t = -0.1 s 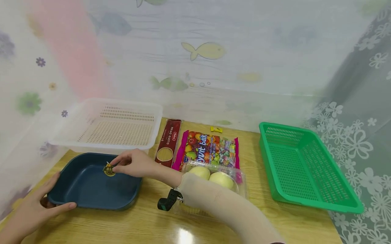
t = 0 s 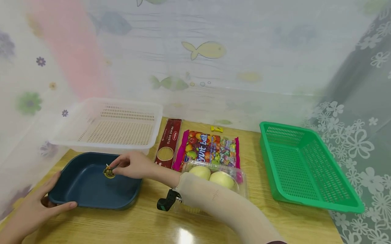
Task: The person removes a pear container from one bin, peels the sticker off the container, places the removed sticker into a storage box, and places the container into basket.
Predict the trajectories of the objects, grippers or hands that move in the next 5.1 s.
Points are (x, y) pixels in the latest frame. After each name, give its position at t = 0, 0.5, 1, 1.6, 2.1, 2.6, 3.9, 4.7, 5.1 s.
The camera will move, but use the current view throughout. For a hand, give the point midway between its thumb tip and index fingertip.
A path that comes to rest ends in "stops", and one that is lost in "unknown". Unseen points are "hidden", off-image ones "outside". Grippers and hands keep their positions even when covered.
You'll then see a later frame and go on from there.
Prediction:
black and gold sticker: (109, 172) (112, 177) (109, 179) (109, 178) (114, 183) (122, 188) stops
left hand: (66, 184) (66, 184) (66, 184) (65, 184) (65, 184) (67, 183) (90, 172) (134, 172) (149, 173)
right hand: (112, 170) (113, 174) (112, 176) (112, 178) (113, 177) (115, 176) (151, 167) (201, 167) (218, 171)

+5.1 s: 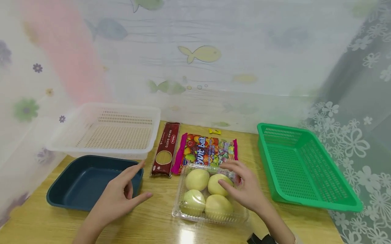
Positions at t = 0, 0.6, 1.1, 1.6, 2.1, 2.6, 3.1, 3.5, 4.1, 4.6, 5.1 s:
clear plastic container of pears: (208, 194) (208, 194) (208, 194) (208, 194) (210, 189) (210, 190) (210, 191) (209, 190) (210, 187) (212, 178) (215, 167)
left hand: (148, 177) (170, 177) (179, 180) (182, 186) (185, 191) (187, 193) (186, 195) (187, 194) (187, 192) (186, 184) (187, 171)
right hand: (217, 174) (235, 177) (240, 179) (240, 183) (239, 191) (236, 199) (237, 201) (238, 200) (239, 198) (240, 188) (242, 176)

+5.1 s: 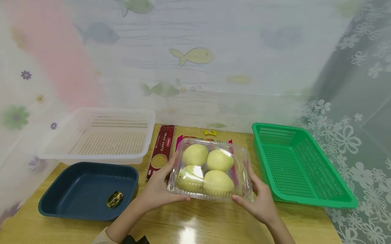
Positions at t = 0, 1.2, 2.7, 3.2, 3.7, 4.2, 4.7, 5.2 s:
clear plastic container of pears: (208, 169) (190, 143) (128, 134) (116, 128) (108, 127) (109, 130) (107, 132) (108, 135)
left hand: (182, 174) (161, 147) (99, 139) (87, 133) (80, 131) (79, 133) (79, 135) (82, 137)
right hand: (238, 177) (223, 149) (160, 134) (147, 129) (137, 126) (134, 127) (130, 131) (130, 134)

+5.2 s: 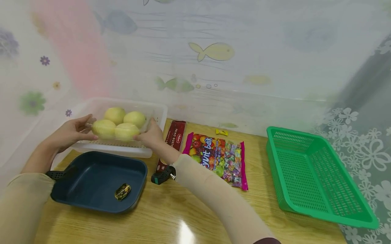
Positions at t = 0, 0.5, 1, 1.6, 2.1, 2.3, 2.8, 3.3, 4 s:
left hand: (95, 124) (96, 127) (97, 128) (97, 128) (96, 125) (98, 126) (103, 126) (114, 129) (126, 136)

